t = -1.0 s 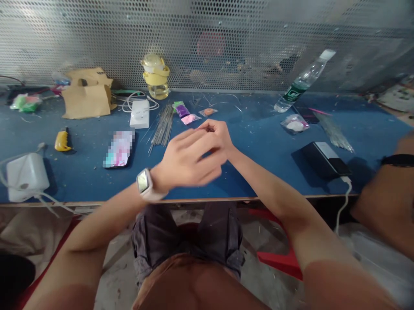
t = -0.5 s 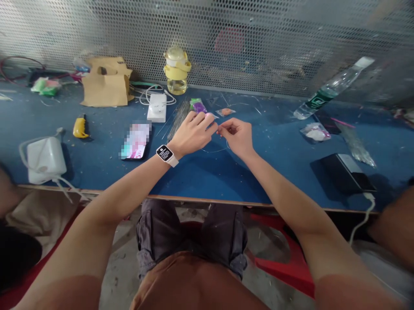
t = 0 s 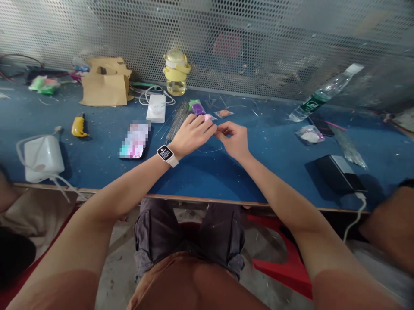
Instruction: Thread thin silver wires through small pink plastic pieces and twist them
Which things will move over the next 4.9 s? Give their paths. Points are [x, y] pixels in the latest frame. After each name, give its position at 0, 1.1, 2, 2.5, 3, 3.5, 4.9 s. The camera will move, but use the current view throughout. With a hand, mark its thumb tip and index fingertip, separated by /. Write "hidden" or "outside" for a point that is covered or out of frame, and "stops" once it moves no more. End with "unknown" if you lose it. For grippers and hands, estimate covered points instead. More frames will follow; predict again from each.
thin silver wire with small pink pieces: [216, 150] [213, 155] [212, 155] [213, 157] [212, 157] [216, 160] [212, 155]
right hand: [210, 128]/[213, 133] [214, 126]/[213, 135] [212, 130]/[209, 128] [209, 137]/[208, 138] [208, 144]/[209, 139] [214, 139]/[213, 143] [210, 133]/[210, 137]

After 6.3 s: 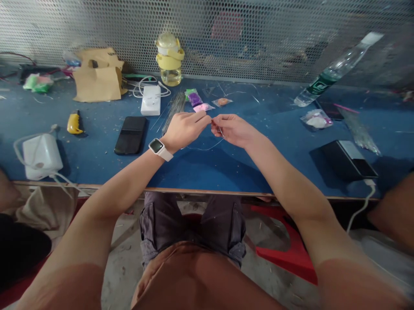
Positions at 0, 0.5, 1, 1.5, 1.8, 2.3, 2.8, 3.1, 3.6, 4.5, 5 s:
right hand: [208, 117]/[213, 127] [210, 119]/[206, 119] [212, 117]/[204, 117] [209, 123]/[206, 126] [210, 125]/[208, 127] [206, 131]/[209, 131] [205, 125]/[212, 128] [205, 118]/[211, 127] [208, 119]/[204, 120] [207, 126]/[206, 129] [211, 124]/[206, 126]

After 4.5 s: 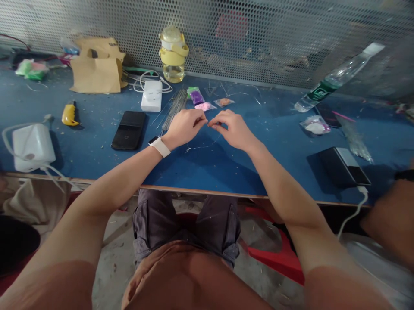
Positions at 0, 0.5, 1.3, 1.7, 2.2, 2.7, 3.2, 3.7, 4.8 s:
right hand: [208, 125]/[207, 128] [212, 124]/[207, 124] [208, 130]/[207, 131] [208, 128]/[206, 130] [209, 124]/[208, 129] [211, 122]/[210, 125] [215, 116]/[216, 122] [212, 119]/[209, 122] [209, 120]/[208, 122]

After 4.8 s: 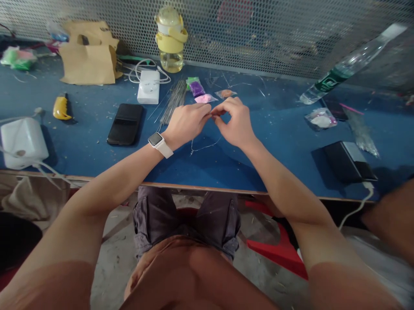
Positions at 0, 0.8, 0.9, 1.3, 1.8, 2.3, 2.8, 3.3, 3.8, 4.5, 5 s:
right hand: [209, 113]/[208, 116] [212, 118]/[209, 118] [211, 120]/[209, 120] [209, 120]/[209, 121] [206, 116]/[209, 123] [207, 117]/[210, 123] [206, 116]/[210, 122] [204, 117]/[211, 122] [209, 116]/[214, 123] [206, 103]/[212, 114] [206, 103]/[213, 115]

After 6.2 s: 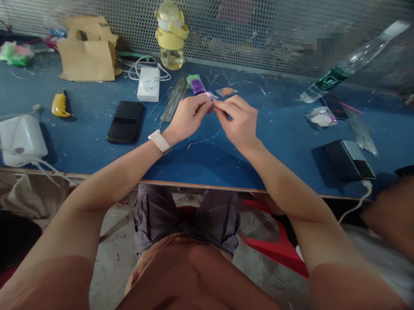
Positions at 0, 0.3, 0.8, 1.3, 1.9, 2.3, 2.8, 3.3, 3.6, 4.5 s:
thin silver wire with small pink pieces: [210, 138] [211, 137] [214, 137] [213, 137] [211, 136] [210, 137] [211, 135] [211, 134] [211, 134] [210, 124]
left hand: [216, 101]/[207, 116] [215, 101]/[208, 115] [219, 93]/[209, 116] [220, 94]/[209, 114] [218, 99]/[208, 117] [211, 106]/[208, 118] [215, 103]/[208, 118] [209, 107]/[207, 119] [210, 107]/[208, 118] [206, 111]/[208, 113]

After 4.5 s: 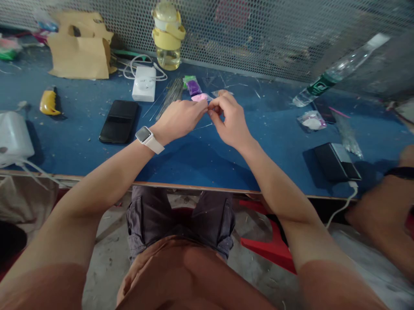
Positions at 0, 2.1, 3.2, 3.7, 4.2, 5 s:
thin silver wire with small pink pieces: [206, 126] hidden [212, 116] [217, 98] [215, 104] [210, 98]
left hand: [202, 112]/[204, 114] [247, 113]/[248, 130] [208, 115]/[207, 125] [210, 109]/[209, 117] [210, 111]/[209, 118] [209, 107]/[213, 111]

